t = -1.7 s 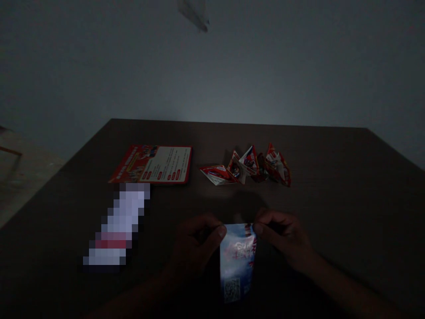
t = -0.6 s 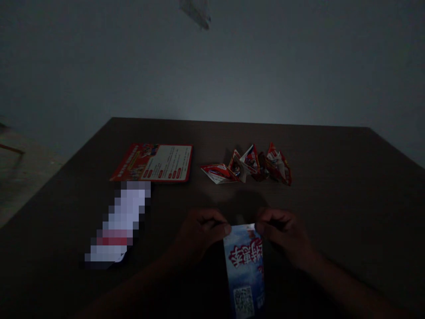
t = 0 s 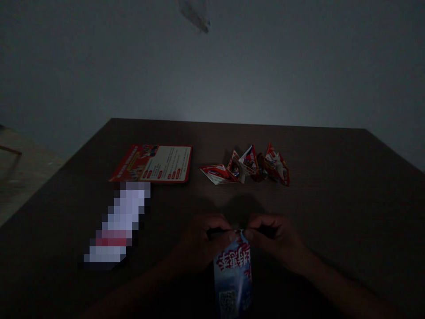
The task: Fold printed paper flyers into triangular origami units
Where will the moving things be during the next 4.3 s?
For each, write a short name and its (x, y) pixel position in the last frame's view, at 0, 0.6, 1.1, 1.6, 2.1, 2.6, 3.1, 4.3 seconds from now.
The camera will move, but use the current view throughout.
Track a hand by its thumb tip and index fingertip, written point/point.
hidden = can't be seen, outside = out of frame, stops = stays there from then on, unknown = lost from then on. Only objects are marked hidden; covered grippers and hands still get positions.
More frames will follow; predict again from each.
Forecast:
left hand: (235, 235)/(236, 243) (233, 232)/(232, 242) (232, 231)/(231, 241) (232, 230)/(229, 240) (233, 233)/(231, 243) (234, 234)/(232, 246) (232, 232)/(231, 244) (229, 227)/(227, 239)
right hand: (244, 235)/(247, 242) (243, 243)/(248, 249) (243, 240)/(247, 249) (242, 241)/(248, 251) (242, 242)/(250, 260) (242, 244)/(256, 262) (242, 243)/(263, 261) (243, 249)/(256, 267)

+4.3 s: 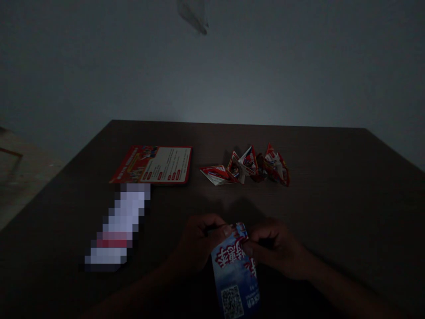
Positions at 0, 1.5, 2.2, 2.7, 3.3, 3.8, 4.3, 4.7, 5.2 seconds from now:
blue printed paper flyer: (236, 269) (234, 263) (235, 261) (245, 249) (243, 271) (241, 269) (237, 264) stops
left hand: (229, 228)/(227, 240) (226, 224)/(224, 235) (226, 222)/(223, 235) (225, 224)/(221, 238) (239, 249)/(237, 255) (236, 245)/(235, 253) (233, 239)/(229, 249) stops
right hand: (243, 249)/(256, 267) (245, 249)/(259, 266) (245, 247)/(259, 264) (251, 229)/(255, 240) (245, 251)/(250, 258) (244, 249)/(250, 257) (245, 244)/(250, 253) stops

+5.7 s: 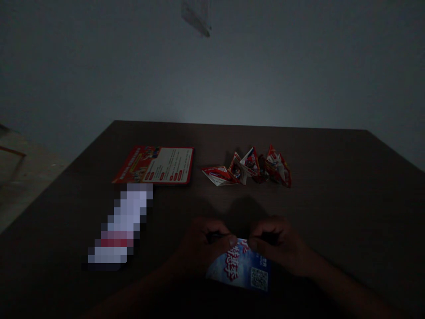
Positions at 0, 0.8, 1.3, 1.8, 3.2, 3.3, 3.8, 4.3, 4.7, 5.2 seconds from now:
blue printed paper flyer: (240, 263) (237, 260) (238, 260) (237, 259) (237, 256) (237, 255) (236, 233) (235, 224) (244, 213) (251, 213)
left hand: (236, 239)/(231, 251) (232, 236)/(228, 247) (232, 235)/(228, 247) (233, 235)/(228, 247) (231, 233)/(225, 246) (230, 232)/(224, 245) (220, 214)/(217, 226) (215, 205)/(215, 217) (222, 209)/(227, 209) (228, 213)/(231, 206)
right hand: (248, 243)/(252, 254) (251, 239)/(256, 251) (251, 238)/(257, 251) (251, 239)/(256, 251) (255, 235)/(260, 246) (255, 234)/(260, 246) (256, 217)/(256, 227) (253, 206)/(253, 215) (256, 193)/(255, 199) (256, 192)/(256, 197)

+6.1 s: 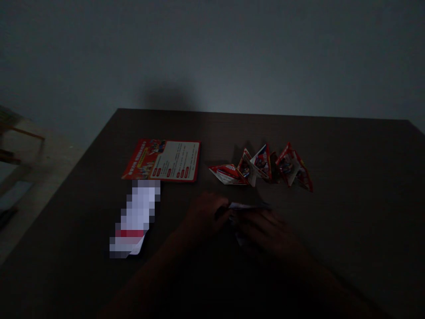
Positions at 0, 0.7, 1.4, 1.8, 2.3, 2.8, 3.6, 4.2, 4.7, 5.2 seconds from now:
blue printed paper flyer: (247, 215) (244, 214) (244, 212) (245, 212) (245, 208) (249, 205) stops
left hand: (229, 212)/(229, 208) (223, 210)/(225, 205) (223, 223)/(225, 221) (224, 220)/(228, 217) (225, 217)/(227, 215) (247, 241)/(250, 219) (250, 244)/(249, 216) (249, 243)/(246, 215) (248, 243)/(241, 215) (246, 242)/(237, 212)
right hand: (245, 238)/(235, 224) (246, 234)/(237, 225) (247, 232)/(239, 226) (248, 231)/(240, 224) (252, 220)/(252, 229) (254, 216)/(253, 223) (257, 213)/(258, 220) stops

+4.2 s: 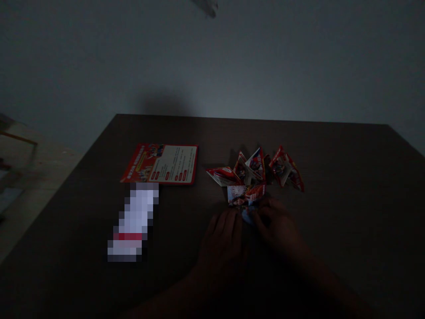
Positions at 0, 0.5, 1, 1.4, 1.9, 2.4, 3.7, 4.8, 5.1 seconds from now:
left hand: (246, 242)/(243, 216) (245, 243)/(238, 215) (243, 241)/(234, 213) (245, 241)/(233, 212) (244, 240)/(231, 212) (246, 245)/(240, 215) (247, 244)/(238, 216) (245, 241)/(245, 220) (247, 246)/(244, 220)

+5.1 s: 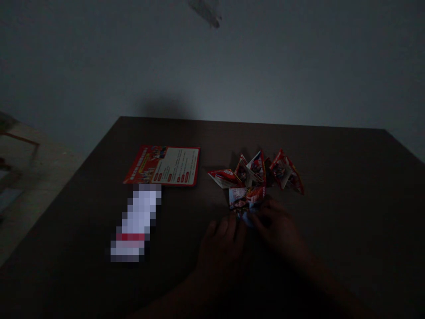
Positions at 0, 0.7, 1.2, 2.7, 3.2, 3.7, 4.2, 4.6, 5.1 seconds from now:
blue printed paper flyer: (246, 205) (247, 207) (248, 207) (250, 211) (254, 216) (255, 219) (257, 248) (254, 244) (252, 237)
left hand: (248, 248)/(245, 222) (248, 250)/(241, 219) (248, 248)/(240, 218) (249, 251)/(255, 228) (255, 257)/(260, 237) (239, 228)/(236, 220) (236, 230)/(237, 219) (238, 228)/(237, 224) (232, 242)/(236, 235)
right hand: (252, 214)/(256, 224) (250, 220)/(258, 223) (255, 224)/(259, 224) (272, 231)/(272, 224) (267, 214)/(267, 201) (274, 218)/(271, 215) (288, 253)/(276, 247) (281, 248)/(267, 245) (273, 246)/(261, 242)

